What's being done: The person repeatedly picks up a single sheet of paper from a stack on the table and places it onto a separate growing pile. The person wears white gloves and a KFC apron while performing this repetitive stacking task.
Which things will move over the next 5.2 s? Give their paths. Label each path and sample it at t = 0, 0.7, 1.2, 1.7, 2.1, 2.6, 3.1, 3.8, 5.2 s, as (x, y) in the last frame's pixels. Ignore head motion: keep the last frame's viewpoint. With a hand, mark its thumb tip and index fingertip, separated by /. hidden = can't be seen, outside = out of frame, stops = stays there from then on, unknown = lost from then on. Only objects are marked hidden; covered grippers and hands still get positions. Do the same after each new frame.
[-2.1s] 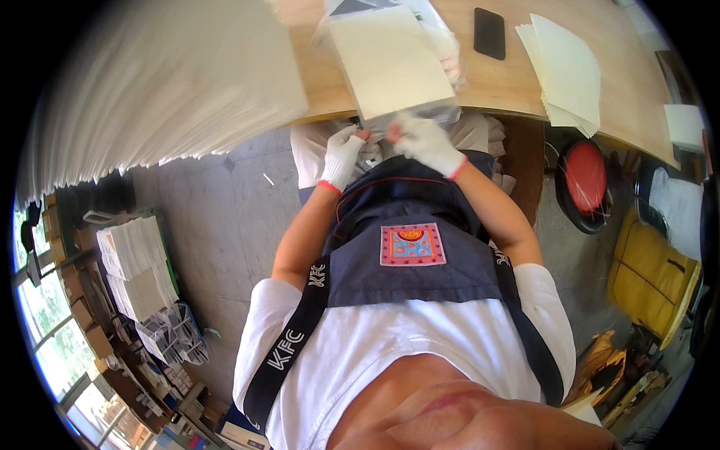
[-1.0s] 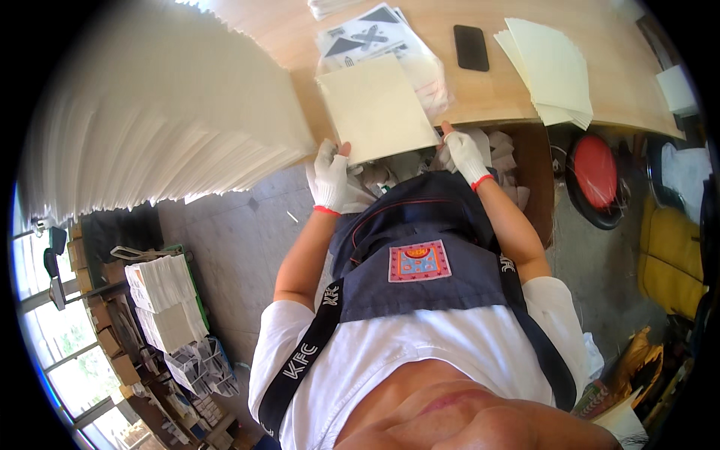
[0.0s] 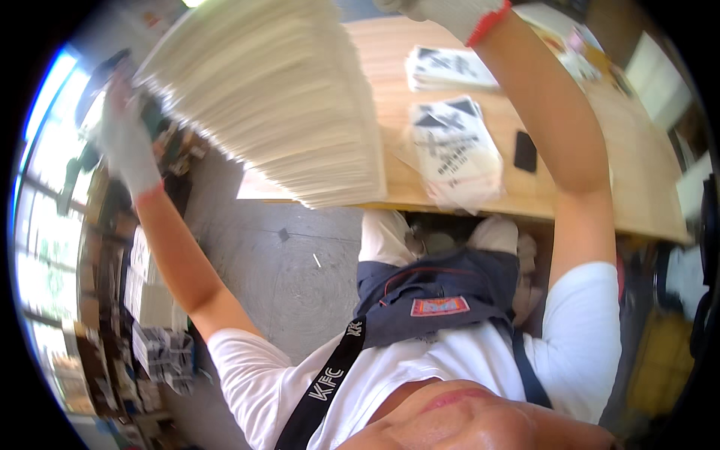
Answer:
cream paper sheet: (584, 175) (582, 177) (572, 191) (512, 211) (487, 205) (488, 205) (477, 213) (458, 171) (457, 180)
clear printed plastic sleeve: (456, 150) (456, 150) (461, 141) (455, 138) (457, 139) (457, 150) (456, 162) (458, 171) (460, 179)
left hand: (130, 97)/(128, 83) (465, 186)/(466, 169) (444, 185)/(448, 176) (434, 174)/(442, 166) (424, 169)/(432, 165) (433, 194)/(437, 173) (462, 224)/(470, 217) (431, 226)/(432, 227) (413, 231)/(412, 228)
right hand: outside (577, 208)/(571, 212) (571, 226)/(564, 225) (554, 235)/(546, 225) (520, 240)/(516, 232) (518, 240)/(514, 231) (497, 251)/(493, 245) (457, 229)/(452, 224) (556, 251)/(554, 252)

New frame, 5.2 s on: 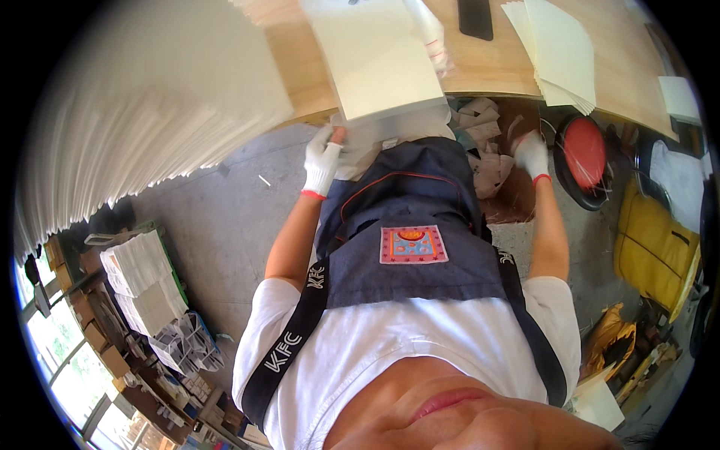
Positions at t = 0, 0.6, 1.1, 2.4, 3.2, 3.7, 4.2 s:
cream paper sheet: (380, 62) (366, 70) (365, 51) hidden hidden hidden hidden
clear printed plastic sleeve: (380, 65) (366, 70) (365, 51) hidden hidden hidden hidden
cream paper sheet: (561, 51) (561, 51) (561, 51) hidden (554, 45) (538, 65) (523, 63)
left hand: (341, 136)/(341, 132) (338, 123)/(332, 128) (344, 105)/(337, 110) unknown
right hand: (528, 127)/(526, 128) (424, 105)/(433, 106) (427, 96)/(420, 104) unknown

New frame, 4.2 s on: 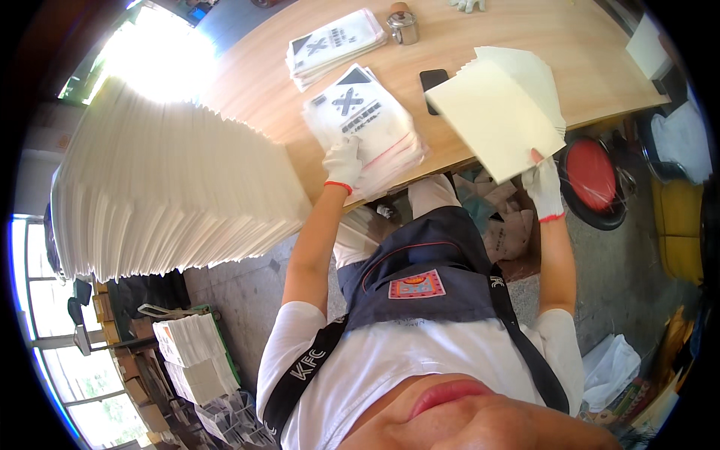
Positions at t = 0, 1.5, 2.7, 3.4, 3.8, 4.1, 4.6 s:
cream paper sheet: (495, 118) (408, 195) (369, 163) (366, 172) (345, 164) (231, 129) hidden
clear printed plastic sleeve: (360, 124) (364, 140) (370, 160) (368, 171) (349, 161) (238, 123) hidden
left hand: (355, 159)/(355, 147) (404, 191)/(411, 180) (366, 228)/(370, 228) (354, 217)/(352, 220) (343, 211)/(335, 213) (206, 252)/(193, 250) (69, 252)/(61, 238)
right hand: (529, 149)/(528, 138) (458, 219)/(449, 214) (481, 175)/(479, 175) (425, 181)/(431, 184) (414, 178)/(411, 186) (350, 105)/(335, 99) (106, 111)/(114, 118)

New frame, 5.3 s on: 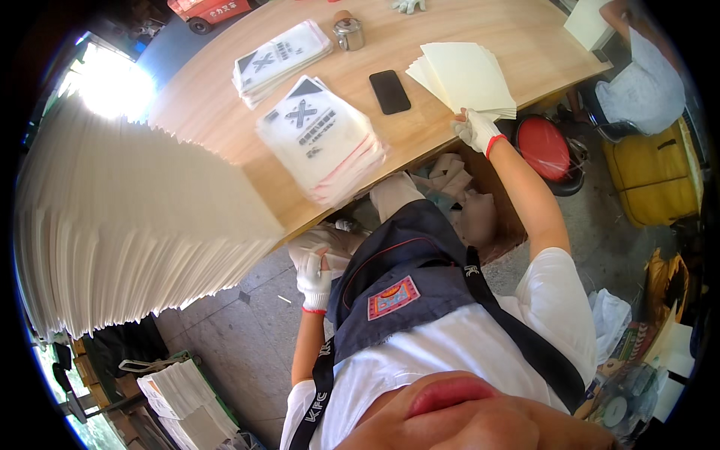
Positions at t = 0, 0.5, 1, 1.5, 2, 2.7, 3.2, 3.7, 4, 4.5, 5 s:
cream paper sheet: (468, 79) (463, 97) (427, 132) (384, 163) (371, 170) (338, 154) (330, 159) (329, 165) (328, 164) (328, 176) (89, 162)
clear printed plastic sleeve: (317, 137) (314, 138) (309, 137) (314, 135) (321, 148) (337, 152) (331, 156) (331, 164) (328, 161) (329, 176) (94, 153)
left hand: (322, 260)/(324, 250) (323, 180)/(318, 165) (309, 175)/(309, 165) (307, 166)/(313, 157) (335, 174)/(320, 166) (378, 201)/(382, 198) (343, 224)/(348, 222) (326, 233)/(326, 226) (341, 226)/(338, 227) (319, 219)/(321, 222) (52, 325)/(34, 294)
right hand: (461, 108)/(456, 117) (474, 137)/(468, 143) (482, 145)/(470, 135) (433, 178)/(426, 171) (422, 196)/(414, 195) (377, 181)/(371, 181) (353, 225)/(351, 214) (484, 208)/(484, 203) (395, 182)/(392, 173) (393, 175)/(393, 185) (235, 117)/(199, 71)

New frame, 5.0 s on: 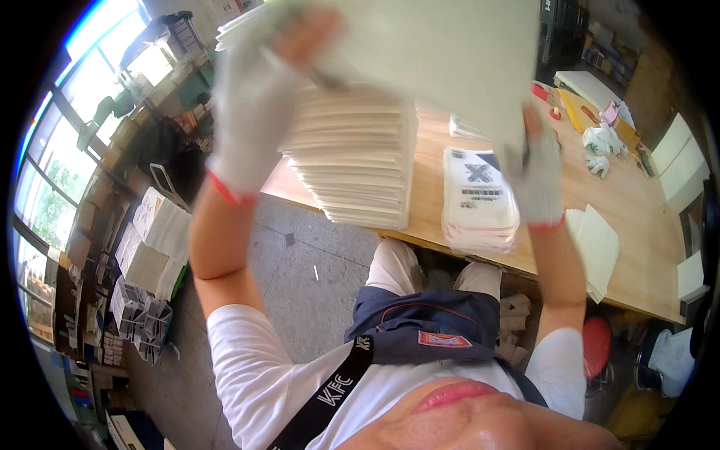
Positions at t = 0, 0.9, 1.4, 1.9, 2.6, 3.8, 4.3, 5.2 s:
cream paper sheet: (600, 247) (600, 247) (594, 251) (584, 263) (504, 259) (505, 248) (502, 250) (485, 240)
clear printed plastic sleeve: (479, 197) (479, 197) (479, 197) (473, 196) (471, 190) (476, 190) (474, 194) (449, 214)
left hand: (324, 45)/(327, 18) (323, 272)/(325, 263) (451, 242)/(458, 231) (455, 221)/(463, 211) (453, 222)/(455, 212) (454, 217)/(447, 218) (460, 223)/(457, 222) (444, 245)/(436, 239)
right hand: (501, 138)/(517, 100) (568, 263)/(563, 261) (576, 264)/(573, 264) (582, 303)/(586, 297) (528, 289)/(527, 281) (525, 287)/(522, 284) (524, 287)/(523, 281) (500, 285)/(501, 275)

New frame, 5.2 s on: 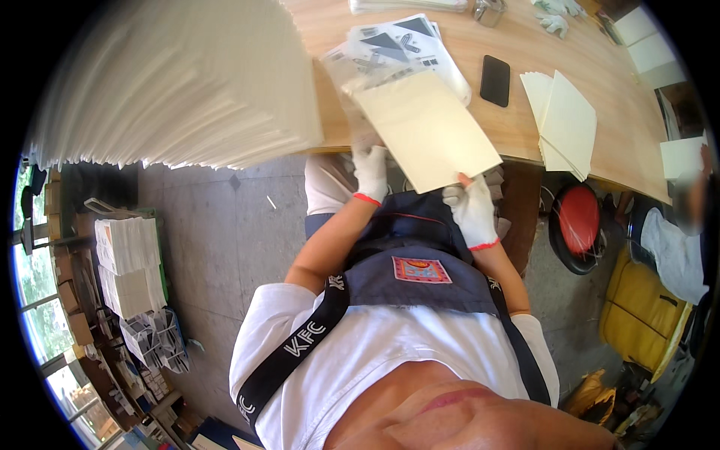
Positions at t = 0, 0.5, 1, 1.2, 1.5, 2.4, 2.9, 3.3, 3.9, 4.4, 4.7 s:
cream paper sheet: (428, 129) (436, 140) (440, 155) (437, 155) (438, 152) (429, 157) (417, 112) (411, 104) (409, 113) (402, 116) (399, 120)
clear printed plastic sleeve: (377, 103) (395, 92) (390, 96) (388, 95) (398, 100) (397, 101) (416, 108) (411, 105) (410, 114) (404, 117) (401, 121)
left hand: (382, 141)/(371, 136) (379, 131)/(385, 133) (362, 124)/(370, 118) (358, 118)/(365, 114) (379, 141)/(387, 142) (398, 151)/(412, 145) (420, 177)/(424, 172) (387, 170)/(391, 170) (364, 177)/(365, 176) (371, 166)/(365, 167) (358, 155)/(355, 160)
right hand: (462, 177)/(460, 165) (471, 189)/(468, 178) (478, 201)/(474, 189) (481, 201)/(476, 189) (476, 199)/(473, 190) (463, 209)/(458, 197) (441, 158)/(432, 156) (415, 171)/(409, 168) (525, 203)/(526, 201) (442, 163)/(450, 161) (455, 156)/(454, 163)

